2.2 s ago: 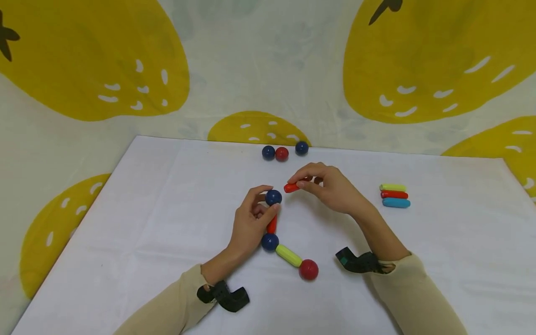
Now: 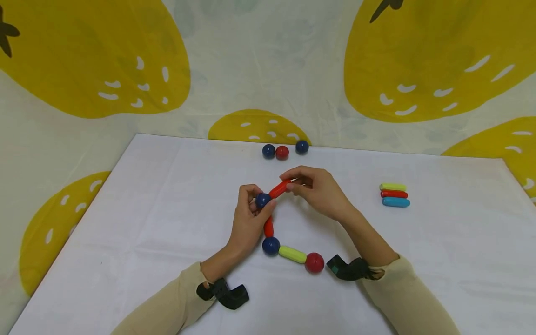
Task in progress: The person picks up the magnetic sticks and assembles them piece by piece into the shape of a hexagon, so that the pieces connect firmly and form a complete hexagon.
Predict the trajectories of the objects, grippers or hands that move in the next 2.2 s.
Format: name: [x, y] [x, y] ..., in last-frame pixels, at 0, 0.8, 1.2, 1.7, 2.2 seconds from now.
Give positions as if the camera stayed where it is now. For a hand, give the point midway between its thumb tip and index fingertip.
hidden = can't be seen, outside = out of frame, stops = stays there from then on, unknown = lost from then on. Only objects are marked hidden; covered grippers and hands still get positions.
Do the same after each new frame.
right hand: [291, 184] [286, 187] [305, 169] [310, 149] [304, 149]

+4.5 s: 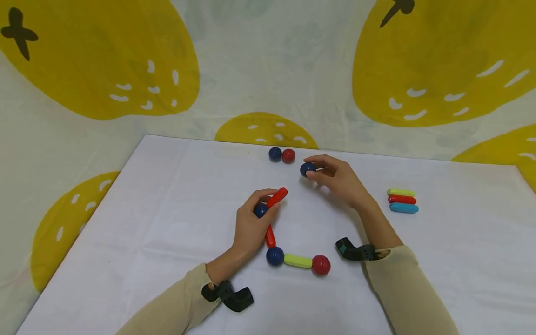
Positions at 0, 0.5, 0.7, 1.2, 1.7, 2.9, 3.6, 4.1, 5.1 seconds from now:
dark blue magnetic ball: [307, 169] [300, 176] [297, 179] [294, 184] [293, 184] [292, 185] [292, 185] [289, 185] [284, 185]
right hand: [312, 168] [304, 175] [301, 177] [298, 183] [297, 186] [296, 183] [294, 185] [293, 184] [287, 185]

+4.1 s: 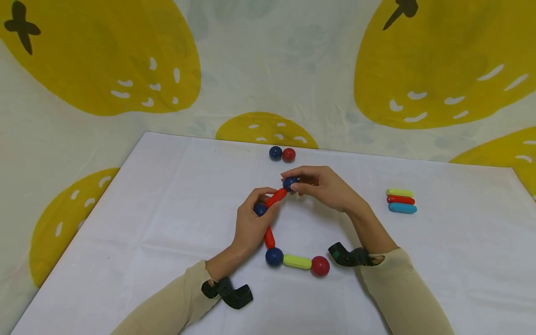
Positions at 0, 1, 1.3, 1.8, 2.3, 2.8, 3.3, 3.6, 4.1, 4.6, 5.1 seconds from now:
red magnetic stick: [276, 197] [274, 200] [273, 200] [268, 210] [265, 211] [265, 211] [264, 209] stops
dark blue magnetic ball: [290, 184] [284, 185] [281, 187] [276, 189] stops
yellow-green magnetic stick: [399, 193] [399, 193] [399, 193] [399, 193] [399, 193] [399, 193] [399, 193] [399, 193] [397, 193] [397, 190] [394, 176]
left hand: [283, 198] [281, 198] [279, 197] [277, 189] stops
right hand: [293, 183] [288, 185] [285, 186] [281, 188] [295, 171] [344, 161] [394, 178] [412, 182] [413, 190] [409, 188] [408, 175]

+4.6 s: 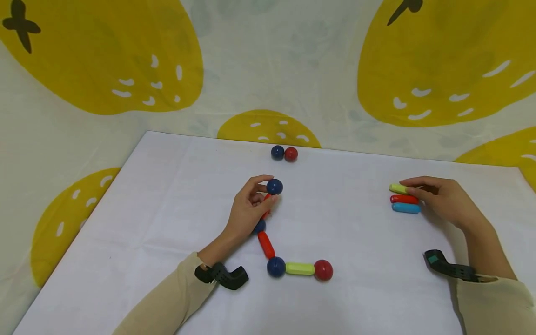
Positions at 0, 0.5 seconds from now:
yellow-green magnetic stick: [401, 189] [399, 174]
right hand: [413, 187] [411, 174]

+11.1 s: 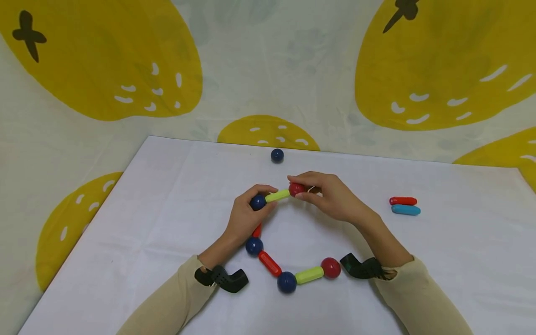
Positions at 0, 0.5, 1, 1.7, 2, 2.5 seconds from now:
right hand: [298, 189] [296, 190] [318, 184] [394, 186] [416, 191] [422, 199]

